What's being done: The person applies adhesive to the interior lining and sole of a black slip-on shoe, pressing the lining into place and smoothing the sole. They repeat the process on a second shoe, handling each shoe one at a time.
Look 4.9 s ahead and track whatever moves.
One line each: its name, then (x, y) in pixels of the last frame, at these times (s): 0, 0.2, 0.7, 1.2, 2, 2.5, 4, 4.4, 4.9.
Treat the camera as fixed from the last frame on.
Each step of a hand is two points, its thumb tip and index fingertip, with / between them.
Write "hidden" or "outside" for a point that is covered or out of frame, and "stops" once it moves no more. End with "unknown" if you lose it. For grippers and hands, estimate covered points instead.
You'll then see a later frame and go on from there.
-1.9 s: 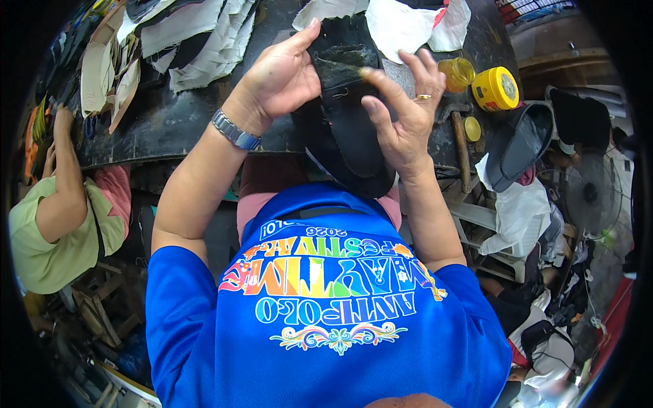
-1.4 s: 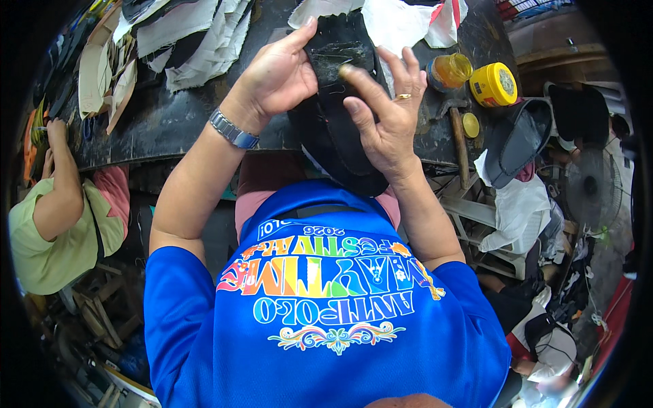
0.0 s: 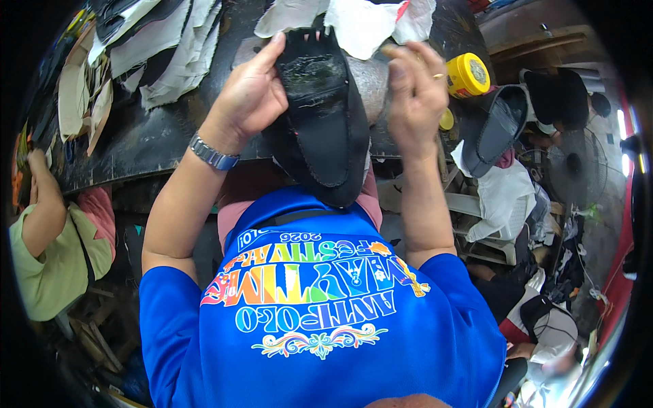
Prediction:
black fringed slip-on shoe upper: (320, 117) (321, 117) (325, 106) (324, 108) (309, 111) (305, 105) (467, 35) stops
black fringed slip-on shoe upper: (494, 131) (494, 131) (494, 131) (494, 131) (494, 131) (494, 131) (494, 131) (494, 131) (409, 120)
left hand: (275, 34)/(315, 36) (288, 41)/(322, 47) (289, 32)/(321, 37) (294, 34)/(326, 42) (289, 33)/(325, 38) (278, 29)/(321, 33) (312, 120)/(315, 105) (312, 120)/(318, 109) (346, 128)/(351, 100)
right hand: (387, 66)/(392, 54) (433, 48)/(433, 51) (434, 66)/(443, 65) (347, 70)/(344, 51) (308, 121)/(307, 87) (295, 114)/(304, 66) (492, 38)/(514, 27) (527, 120)/(542, 102) (435, 68)/(445, 17)

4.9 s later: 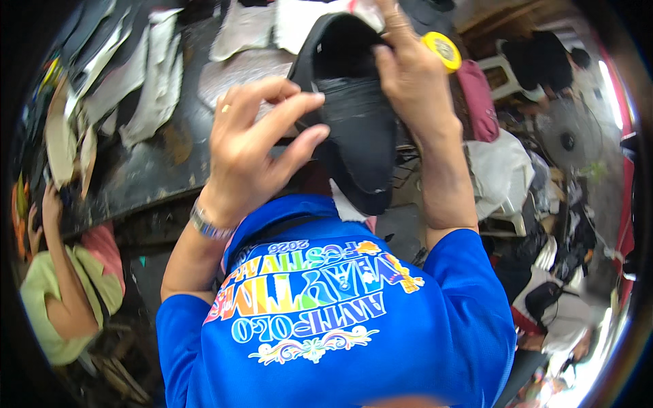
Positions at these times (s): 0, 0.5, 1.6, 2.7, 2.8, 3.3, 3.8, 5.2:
black fringed slip-on shoe upper: (352, 112) (311, 123) (311, 132) (314, 136) (313, 136) (311, 138) (310, 136) (299, 122)
left hand: (306, 133)/(303, 105) (278, 117)/(264, 96) (272, 129)/(289, 107) (291, 152)/(307, 94) (295, 147)/(306, 94) (277, 118)/(290, 101) (305, 99)/(303, 105) (275, 58)/(291, 61)
right hand: (390, 53)/outside (317, 79)/(321, 29) (340, 121)/(331, 69) (342, 112)/(358, 57) (340, 105)/(359, 53) (409, 39)/(407, 41) (374, 42)/(385, 41) (293, 159)/(281, 117)

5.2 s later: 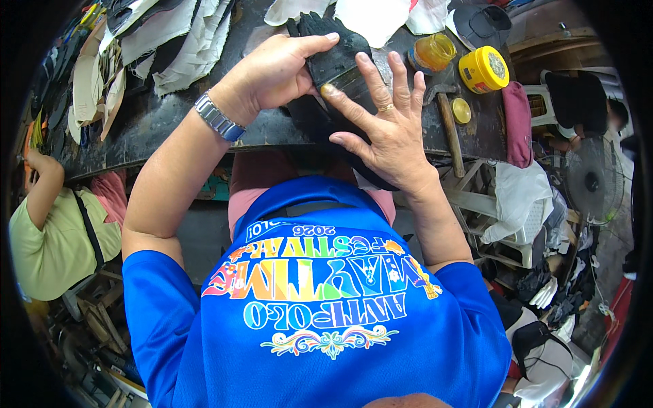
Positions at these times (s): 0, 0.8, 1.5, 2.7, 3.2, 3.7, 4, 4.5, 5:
black fringed slip-on shoe upper: (342, 104) (346, 104) (347, 106) (346, 101) (361, 109) (357, 107) (344, 100) (359, 109) (358, 107)
right hand: (331, 139)/(328, 93) (338, 142)/(331, 100) (349, 139)/(356, 95) (341, 103)/(363, 58) (436, 63)/(443, 46) (401, 80)/(398, 56) (337, 113)/(353, 58) (435, 43)/(436, 41) (437, 61)/(452, 53)

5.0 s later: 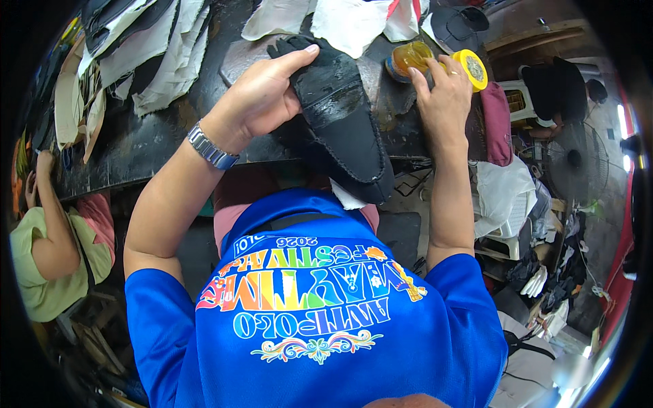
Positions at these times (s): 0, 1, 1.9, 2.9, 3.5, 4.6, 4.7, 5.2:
black fringed slip-on shoe upper: (337, 120) (318, 119) (321, 121) (327, 125) (334, 120) (514, 73) (508, 77) (500, 80)
left hand: (312, 48)/(335, 55) (308, 40)/(332, 51) (308, 40)/(335, 49) (307, 42)/(334, 50) (293, 35)/(327, 42) (299, 97)/(307, 88) (299, 108)/(307, 99) (305, 114)/(313, 104)
right hand: (415, 67)/(430, 58) (295, 136)/(299, 87) (320, 118)/(337, 72) (330, 120)/(333, 81) (379, 127)/(418, 84) (521, 87)/(532, 99) (496, 91)/(518, 105) (491, 98)/(516, 99)

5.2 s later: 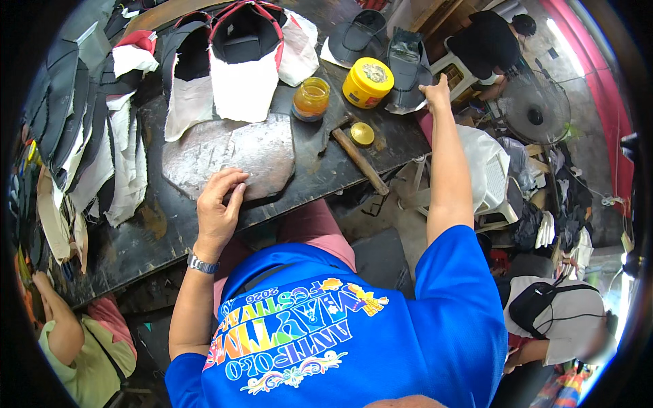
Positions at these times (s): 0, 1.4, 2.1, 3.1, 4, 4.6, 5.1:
black shoe upper with white and red lining: (246, 61) (219, 82) (245, 158) (239, 173) (234, 181) (237, 189) (234, 169)
left hand: (240, 186)/(244, 176) (225, 168)/(206, 134) (195, 162)/(198, 140) (189, 121)/(182, 109) (198, 135)/(209, 138) (204, 142)/(210, 147) (224, 139)/(215, 148)
right hand: (418, 87)/(442, 75) (254, 74)/(238, 19) (311, 86)/(318, 80) (264, 149)/(272, 90) (226, 132)/(233, 70) (222, 127)/(198, 74) (228, 260)/(195, 206)

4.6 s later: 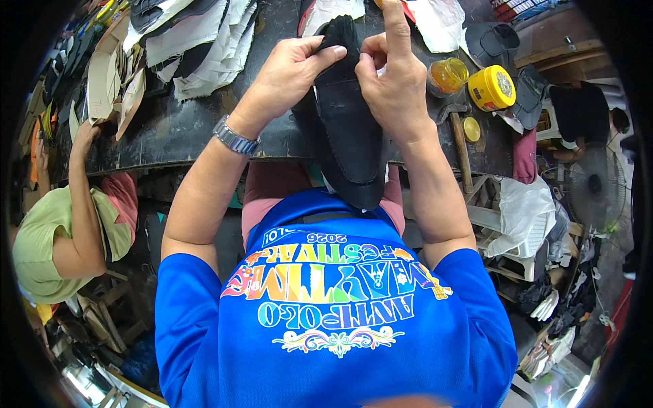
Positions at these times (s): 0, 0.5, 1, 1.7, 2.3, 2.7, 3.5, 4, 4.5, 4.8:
black shoe upper with white and red lining: (347, 117) (343, 98) (343, 97) (333, 98) (341, 101) (338, 103) (344, 103) (340, 103) (344, 103) (347, 102)
left hand: (342, 55)/(339, 64) (359, 63)/(339, 68) (333, 39)/(348, 48) (331, 38)/(348, 46) (334, 34)/(351, 46) (331, 36)/(346, 45) (326, 38)/(348, 45) stops
right hand: (374, 52)/outside (325, 183)/(328, 110) (356, 107)/(372, 66) (325, 129)/(329, 83) (347, 119)/(361, 73) (333, 136)/(327, 96) (357, 120)/(367, 85) (342, 135)/(334, 105) (344, 125)/(340, 94) (361, 111)/(370, 75)

